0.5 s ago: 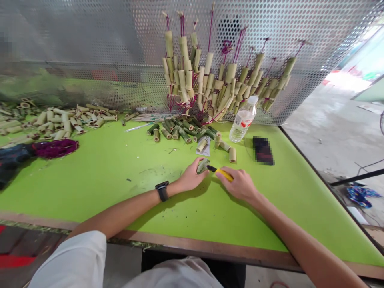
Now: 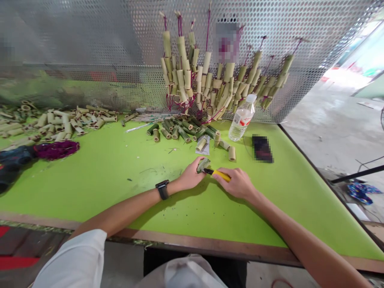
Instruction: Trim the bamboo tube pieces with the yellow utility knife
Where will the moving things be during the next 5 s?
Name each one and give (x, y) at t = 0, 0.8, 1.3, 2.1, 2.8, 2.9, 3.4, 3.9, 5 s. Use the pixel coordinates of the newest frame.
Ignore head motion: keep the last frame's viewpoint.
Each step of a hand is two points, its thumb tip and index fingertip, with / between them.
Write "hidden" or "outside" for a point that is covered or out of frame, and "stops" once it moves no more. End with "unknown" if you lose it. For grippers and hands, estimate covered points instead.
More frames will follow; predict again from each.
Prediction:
yellow utility knife: (218, 174) (219, 172) (217, 173) (219, 169) (219, 172) (219, 173) (224, 164) (220, 168) (218, 171)
right hand: (214, 171)/(215, 175) (216, 168)/(216, 172) (211, 171)/(213, 178) (217, 166)/(218, 171) (215, 171)/(216, 177) (214, 172)/(215, 178) (220, 164)/(221, 168) (217, 166)/(218, 170) (211, 170)/(214, 176)

